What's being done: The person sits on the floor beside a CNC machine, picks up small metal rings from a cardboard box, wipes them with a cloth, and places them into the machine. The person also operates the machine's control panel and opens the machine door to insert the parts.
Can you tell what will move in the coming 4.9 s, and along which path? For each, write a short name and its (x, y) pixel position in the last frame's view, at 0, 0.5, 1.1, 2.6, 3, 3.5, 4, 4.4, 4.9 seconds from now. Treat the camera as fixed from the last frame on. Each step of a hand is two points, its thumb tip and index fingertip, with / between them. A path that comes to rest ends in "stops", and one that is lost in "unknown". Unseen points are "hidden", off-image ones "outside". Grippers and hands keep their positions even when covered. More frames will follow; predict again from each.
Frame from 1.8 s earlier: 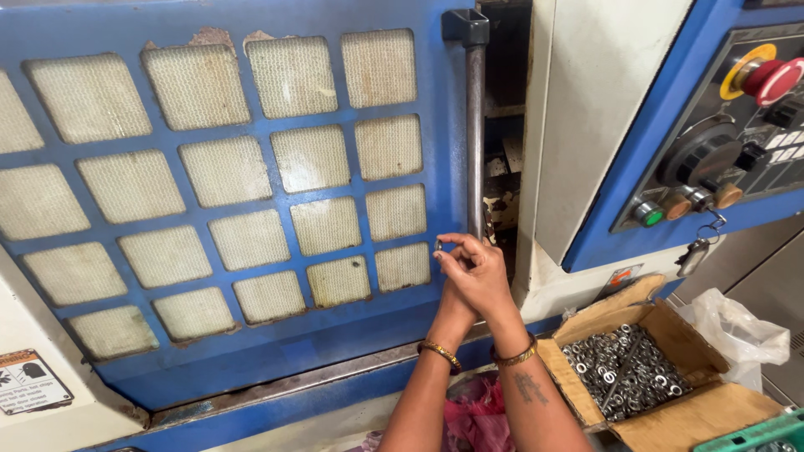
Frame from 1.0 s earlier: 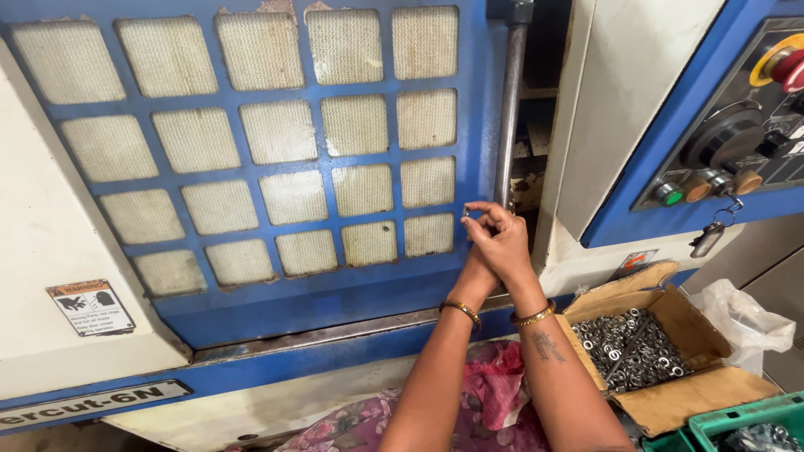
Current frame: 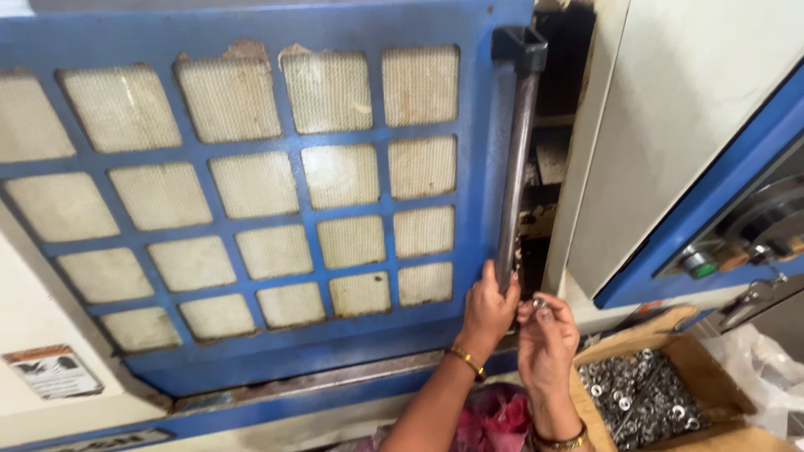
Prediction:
blue sliding machine door with grid window: (283, 207) (291, 202) (300, 215) (290, 218) (297, 227) (299, 231) (300, 230) (297, 228) (293, 227)
small metal ring: (538, 304) (541, 300) (522, 283) hidden hidden hidden hidden hidden hidden
left hand: (517, 274)/(503, 269) (520, 273)/(505, 267) (557, 299)/(548, 292) (350, 296)/(340, 305) (358, 309)/(352, 313) stops
right hand: (544, 311)/(542, 296) (548, 304)/(543, 293) (520, 289)/(525, 272) (413, 268)/(405, 260) (380, 249)/(375, 247) (364, 244)/(360, 240) (367, 244)/(363, 245) (367, 246)/(365, 245) (375, 249)/(380, 247)

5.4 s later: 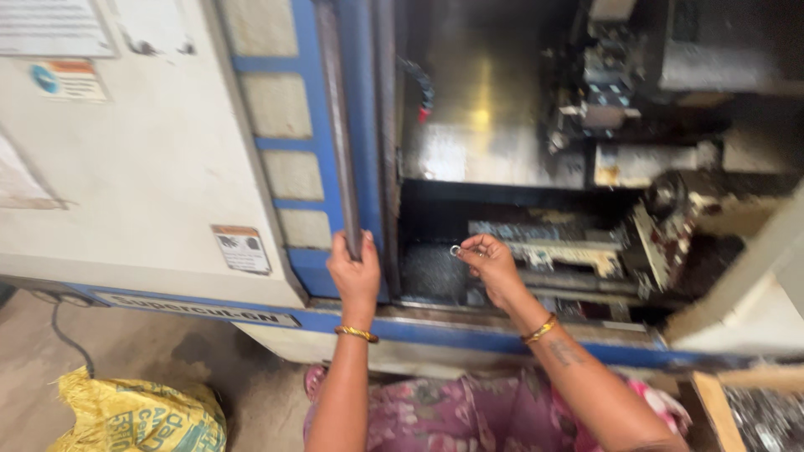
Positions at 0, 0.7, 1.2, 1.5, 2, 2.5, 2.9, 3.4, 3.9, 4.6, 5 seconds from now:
blue sliding machine door with grid window: (320, 157) (412, 214) stops
small metal ring: (455, 251) (545, 356) (575, 415) (588, 440) (575, 430) (555, 417) (556, 425) (548, 420) (550, 427) hidden hidden
pink and white cloth: (653, 399) (653, 399) (653, 399) (653, 399) (653, 399) (658, 440) (609, 442) (653, 441) outside (663, 451) (656, 444)
left hand: (368, 232)/(362, 233) (544, 366)/(540, 354) (570, 415)/(568, 408) (580, 442)/(579, 435) (568, 432)/(567, 423) (550, 417)/(549, 414) (552, 426)/(554, 425) (546, 419)/(546, 419) (553, 433)/(560, 411) (557, 425)/(560, 416) (561, 422)/(567, 400)
right hand: (459, 253)/(464, 246) (553, 363)/(554, 354) outside outside outside outside/(555, 429) (589, 446)/(578, 420) (555, 443)/(561, 430) (556, 433)/(556, 422) (565, 416)/(567, 419) (565, 419)/(569, 413)

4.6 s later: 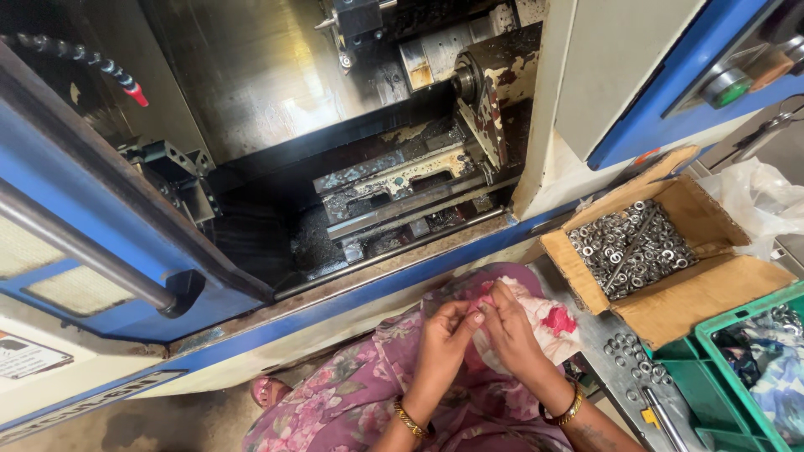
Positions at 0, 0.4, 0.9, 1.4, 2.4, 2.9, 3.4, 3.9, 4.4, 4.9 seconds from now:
pink and white cloth: (521, 323) (515, 319) (502, 322) (488, 324) (491, 316) (491, 317) (510, 320) (505, 322) (503, 320) (502, 315)
left hand: (479, 316)/(480, 306) (481, 313)/(480, 292) (467, 306)/(473, 293) (467, 303)/(473, 292) (473, 304)/(464, 287) (459, 291)/(457, 288) (459, 294)/(461, 292) stops
right hand: (482, 306)/(485, 306) (484, 307)/(485, 300) (492, 293)/(479, 300) (495, 296)/(481, 289) (493, 309)/(472, 289) (506, 296)/(491, 288) (497, 293)/(495, 270) (476, 299)/(470, 290) stops

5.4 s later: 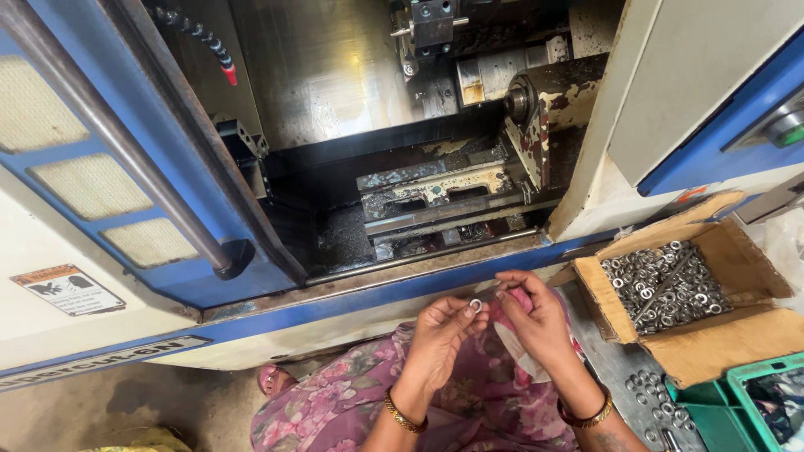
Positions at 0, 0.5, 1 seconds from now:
right hand: (502, 297)/(500, 279) (517, 307)/(518, 288) (514, 318)/(515, 307)

